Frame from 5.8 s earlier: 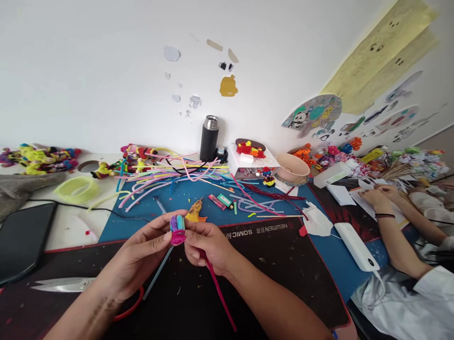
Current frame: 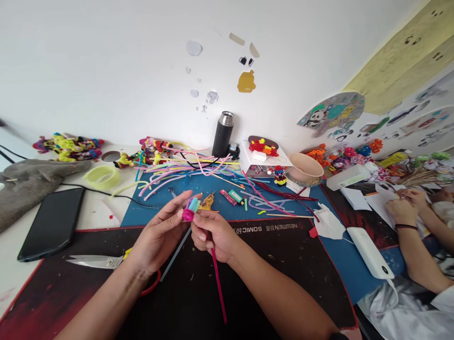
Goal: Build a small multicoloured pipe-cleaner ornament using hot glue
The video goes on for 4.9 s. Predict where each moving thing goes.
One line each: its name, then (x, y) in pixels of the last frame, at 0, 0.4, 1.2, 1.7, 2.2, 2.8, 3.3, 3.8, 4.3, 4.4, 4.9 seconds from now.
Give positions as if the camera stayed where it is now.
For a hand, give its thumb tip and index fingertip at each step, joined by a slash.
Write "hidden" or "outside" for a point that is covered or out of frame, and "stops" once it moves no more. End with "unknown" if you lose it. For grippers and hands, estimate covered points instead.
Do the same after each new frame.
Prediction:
multicoloured pipe-cleaner ornament with magenta stem: (189, 212) (192, 194) (193, 197) (193, 196) (192, 197) (197, 196) (199, 197) (195, 202) (195, 194) (193, 193) (189, 192)
left hand: (187, 209)/(191, 195) (189, 194)/(190, 186) (199, 204)/(192, 192) (197, 202)/(189, 196) (192, 202)/(184, 198) (197, 201)/(190, 198) (194, 206)/(193, 199) (197, 205)/(191, 201) (194, 199)/(188, 194) (193, 198)/(185, 193) (190, 195)/(183, 192)
right hand: (192, 216)/(193, 225) (195, 196)/(200, 206) (196, 199)/(196, 208) (200, 198)/(199, 207) (201, 197)/(201, 208) (200, 198)/(195, 210) (203, 196)/(198, 209) (200, 199)/(197, 216) (201, 194)/(194, 211) (198, 197)/(191, 211) (190, 204)/(187, 219)

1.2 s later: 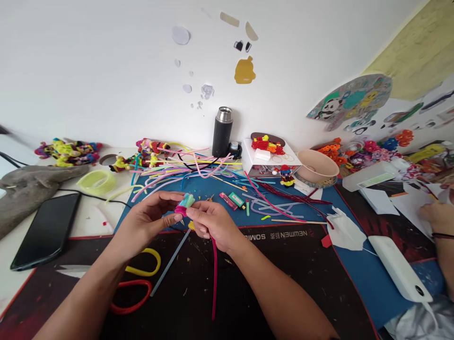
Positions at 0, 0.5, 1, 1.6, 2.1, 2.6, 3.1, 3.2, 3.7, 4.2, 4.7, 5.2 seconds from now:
left hand: (188, 214)/(184, 199) (186, 212)/(179, 204) (182, 211)/(174, 205) (186, 211)/(181, 206) (184, 215)/(185, 206) (187, 214)/(182, 210) (185, 207)/(180, 200) (184, 205)/(178, 199) (182, 202)/(175, 198) (183, 205)/(181, 201) (187, 209)/(188, 204) (185, 212)/(191, 209)
right hand: (184, 209)/(187, 217) (190, 207)/(191, 216) (190, 207)/(194, 216) (189, 208)/(187, 220) (192, 205)/(190, 218) (189, 208)/(187, 226) (192, 202)/(186, 219) (189, 205)/(183, 220) (180, 213)/(179, 228) (181, 216)/(189, 236) (185, 214)/(199, 230) (193, 210)/(199, 224)

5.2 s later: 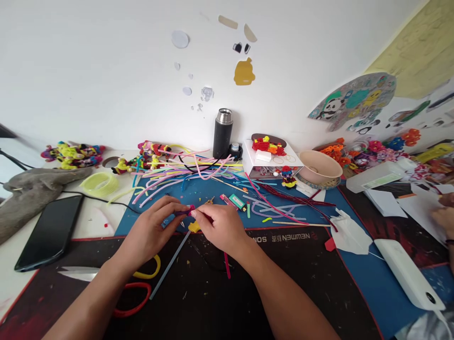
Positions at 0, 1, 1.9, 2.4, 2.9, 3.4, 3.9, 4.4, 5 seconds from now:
multicoloured pipe-cleaner ornament with magenta stem: (189, 211) (191, 221) (189, 211) (188, 205) (184, 204) (185, 207) (183, 206) stops
left hand: (184, 214)/(190, 211) (184, 222)/(182, 223) (185, 213)/(179, 210) (187, 209)/(179, 208) (187, 210)/(184, 199) (186, 211)/(188, 197) (186, 209)/(187, 204) stops
right hand: (192, 211)/(199, 226) (194, 208)/(194, 217) (192, 205)/(192, 216) (189, 210)/(187, 217) (190, 212)/(187, 222) (190, 213)/(186, 222) (189, 213)/(187, 224) (190, 205)/(194, 225) (194, 204)/(193, 215)

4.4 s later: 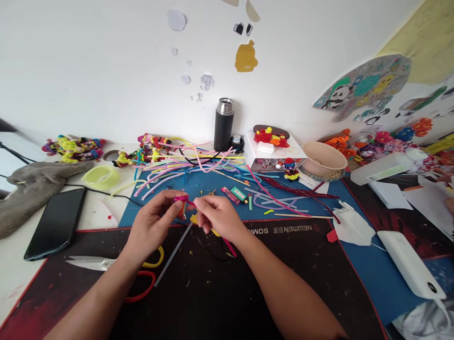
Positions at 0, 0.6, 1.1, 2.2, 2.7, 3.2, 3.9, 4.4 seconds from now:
left hand: (184, 201)/(186, 198) (184, 200)/(185, 195) (185, 198)/(182, 187) (187, 196)/(183, 194) (186, 196)/(180, 195) (183, 195)/(177, 193) (187, 201)/(186, 185) (189, 202)/(188, 197)
right hand: (192, 197)/(196, 217) (195, 195)/(195, 207) (190, 200)/(191, 210) stops

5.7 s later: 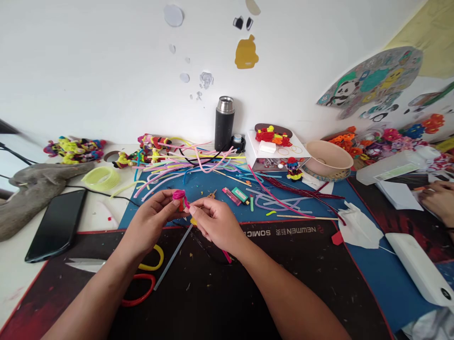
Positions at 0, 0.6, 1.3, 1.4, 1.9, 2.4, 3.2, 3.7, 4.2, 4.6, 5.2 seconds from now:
multicoloured pipe-cleaner ornament with magenta stem: (179, 197) (180, 199) (181, 198) (180, 198) (173, 198) (172, 198) (182, 206) (181, 207) (187, 211) (186, 212) (191, 215)
left hand: (185, 197)/(182, 196) (184, 200)/(182, 196) (186, 202)/(185, 196) (185, 201)/(185, 197) (177, 199)/(177, 193) (176, 199)/(174, 195) (188, 211)/(183, 203) (190, 209)/(182, 206) (197, 216)/(191, 209) (197, 216)/(192, 211) (201, 226)/(197, 214)
right hand: (187, 206)/(185, 213) (190, 204)/(189, 209) (192, 201)/(190, 209) (192, 201)/(189, 209) (204, 188)/(189, 204) (187, 203)/(186, 208) (185, 208)/(188, 208) (189, 205)/(190, 201) (193, 204)/(193, 212) (190, 207)/(188, 210) (194, 203)/(188, 210)

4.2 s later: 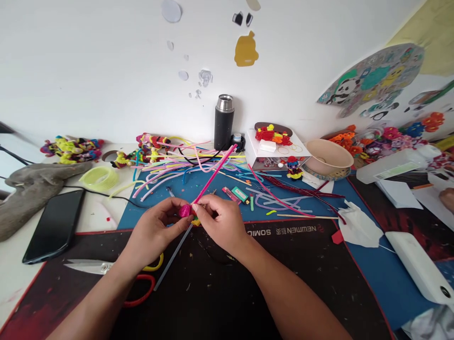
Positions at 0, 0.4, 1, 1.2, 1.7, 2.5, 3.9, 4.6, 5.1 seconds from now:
multicoloured pipe-cleaner ornament with magenta stem: (187, 212) (186, 213) (191, 216) (192, 216) (193, 217) (193, 218) (132, 190) (92, 185) (137, 194)
scissors with red and yellow handles: (116, 269) (116, 269) (116, 269) (116, 269) (116, 269) (116, 269) (99, 278) (115, 260) (156, 236)
left hand: (197, 216)/(191, 209) (197, 216)/(192, 211) (201, 226)/(197, 214) (201, 228)/(195, 216) (199, 222)/(197, 215) (199, 223)/(196, 217) (139, 192)/(136, 190) (100, 190)/(103, 183) (136, 195)/(137, 194)
right hand: (193, 204)/(193, 212) (189, 208)/(188, 210) (194, 203)/(188, 210) (194, 203)/(188, 208) (196, 201)/(191, 204) (196, 203)/(189, 206) (130, 288)/(136, 267) (136, 283)/(140, 261) (167, 274)/(171, 241)

